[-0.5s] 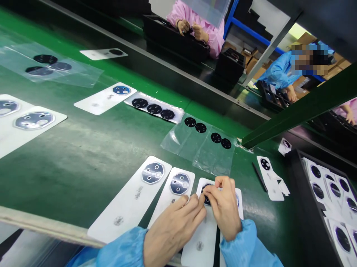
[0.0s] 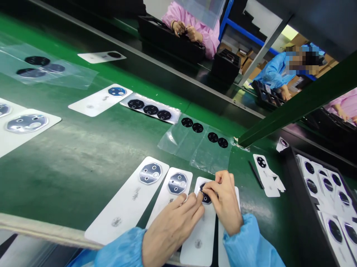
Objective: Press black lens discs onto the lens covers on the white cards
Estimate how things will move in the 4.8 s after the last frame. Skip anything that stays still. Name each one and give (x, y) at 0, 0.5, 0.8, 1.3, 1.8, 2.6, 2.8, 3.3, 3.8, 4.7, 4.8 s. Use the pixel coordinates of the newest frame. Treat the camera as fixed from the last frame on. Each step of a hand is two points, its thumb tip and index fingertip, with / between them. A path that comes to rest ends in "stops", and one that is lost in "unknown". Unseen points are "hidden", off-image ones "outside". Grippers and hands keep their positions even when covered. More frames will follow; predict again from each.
small black disc: (202, 188) (202, 190) (202, 190) (208, 185) (219, 191) (187, 187) (175, 189) (172, 189) (173, 188) (175, 186) (184, 175)
left hand: (191, 212)/(198, 205) (192, 211)/(197, 206) (192, 211)/(198, 206) (193, 211)/(199, 206) (166, 224)/(178, 222) (160, 212)/(170, 206) (161, 212)/(170, 207) (159, 212)/(170, 207) (160, 211)/(170, 207) (161, 210)/(169, 208) (160, 207)/(168, 209)
right hand: (211, 188)/(203, 192) (210, 187)/(203, 193) (211, 187)/(204, 193) (215, 182)/(210, 187) (218, 190)/(217, 192) (185, 188)/(185, 190) (183, 186)/(177, 191) (183, 183)/(175, 188) (183, 184)/(174, 190) (183, 181)/(177, 188) (187, 174)/(182, 179)

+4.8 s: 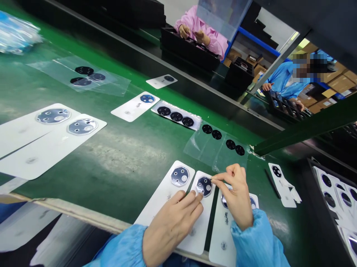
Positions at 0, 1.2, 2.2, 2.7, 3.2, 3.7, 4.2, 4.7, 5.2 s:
small black disc: (211, 179) (201, 181) (200, 184) (210, 187) (198, 186) (186, 182) (188, 181) (185, 179) (178, 179)
left hand: (195, 207)/(199, 209) (190, 201)/(197, 197) (192, 201)/(197, 197) (176, 217)/(185, 214) (161, 198)/(172, 195) (161, 198)/(170, 197) (164, 198)/(171, 197) (161, 198)/(171, 196) (161, 199)/(172, 194)
right hand: (214, 178)/(210, 183) (208, 179)/(202, 184) (206, 182)/(200, 189) (215, 189)/(207, 188) (197, 180)/(198, 195) (186, 181)/(187, 173) (191, 174)/(187, 183) (185, 179)/(186, 177) (185, 177)/(180, 181)

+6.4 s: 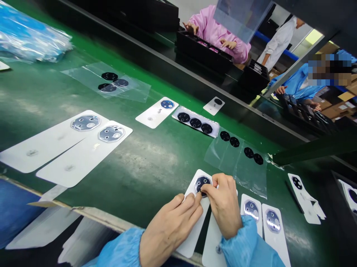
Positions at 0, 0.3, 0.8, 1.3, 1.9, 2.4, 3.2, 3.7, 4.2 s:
small black disc: (201, 189) (202, 190) (203, 191) (227, 176) (238, 181) (237, 177) (247, 176) (240, 175) (204, 181)
left hand: (192, 211)/(197, 207) (194, 209)/(198, 207) (192, 210)/(198, 207) (191, 208)/(196, 210) (191, 193)/(197, 197) (191, 194)/(195, 198) (191, 195)/(194, 198) (193, 197)/(194, 197) (193, 198)/(194, 197)
right hand: (210, 187)/(202, 191) (211, 187)/(202, 192) (211, 187)/(202, 194) (235, 177)/(227, 176) (240, 174)/(237, 188) (240, 179)/(242, 172) (250, 176)/(248, 176) (242, 177)/(239, 175) (210, 180)/(206, 184)

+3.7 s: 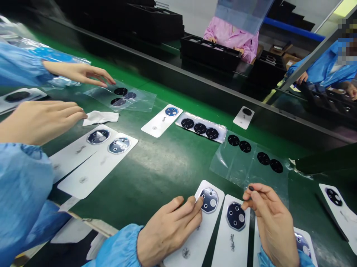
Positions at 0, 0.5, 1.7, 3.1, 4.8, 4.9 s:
small black disc: (251, 188) (208, 194) (203, 193) (204, 195) hidden hidden
left hand: (193, 216)/(197, 213) (194, 216)/(198, 212) (195, 216)/(198, 215) (196, 217)/(198, 215) (194, 206)/(198, 207) (194, 206)/(198, 207)
right hand: (253, 192)/(251, 188) (215, 194)/(210, 199) (213, 193)/(205, 200) (211, 193)/(205, 200) outside outside

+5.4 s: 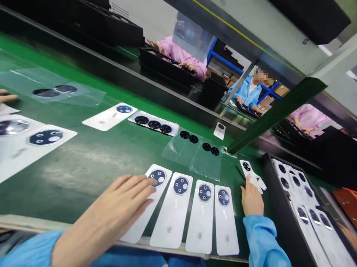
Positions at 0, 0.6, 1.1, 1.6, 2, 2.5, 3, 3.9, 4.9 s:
round blue protective film: (224, 197) (224, 197) (224, 197) (224, 198) (244, 223) (207, 216) (209, 218) (202, 204) (180, 207)
round blue protective film: (205, 193) (205, 193) (205, 193) (205, 193) (205, 193) (205, 193) (205, 193) (207, 224) (179, 207)
left hand: (153, 197)/(160, 194) (232, 249)/(229, 222) (231, 242)/(228, 220) (229, 242)/(228, 221) (229, 243)/(231, 224) (213, 215)/(216, 225) (207, 218)/(215, 222) (202, 203)/(209, 215) (176, 206)/(181, 215)
right hand: (242, 185)/(243, 180) (225, 188)/(224, 187) (226, 187)/(222, 188) (230, 203)/(223, 198) (248, 213)/(243, 216) (213, 187)/(210, 187) (207, 183)/(207, 187) (219, 219)/(218, 226) (184, 176)/(183, 180)

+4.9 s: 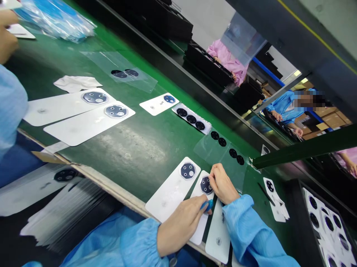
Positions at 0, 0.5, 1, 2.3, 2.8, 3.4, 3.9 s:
round blue protective film: (207, 205) (207, 205) (206, 206) (209, 221) (203, 204) (183, 196) (182, 189)
round blue protective film: (207, 205) (207, 205) (206, 206) (209, 221) (203, 204) (183, 196) (182, 189)
round blue protective film: (207, 185) (207, 185) (207, 185) (209, 189) (206, 203) (183, 196) (182, 189)
left hand: (206, 204)/(208, 214) (205, 204)/(205, 216) (205, 205)/(205, 216) (202, 222)/(211, 225) (202, 207)/(206, 211) (183, 196)/(185, 205) (179, 191)/(184, 196)
right hand: (212, 177)/(211, 180) (213, 179)/(212, 180) (212, 176)/(212, 180) (215, 185)/(214, 188) (219, 227)/(217, 233) (194, 167)/(194, 167) (194, 164)/(192, 167)

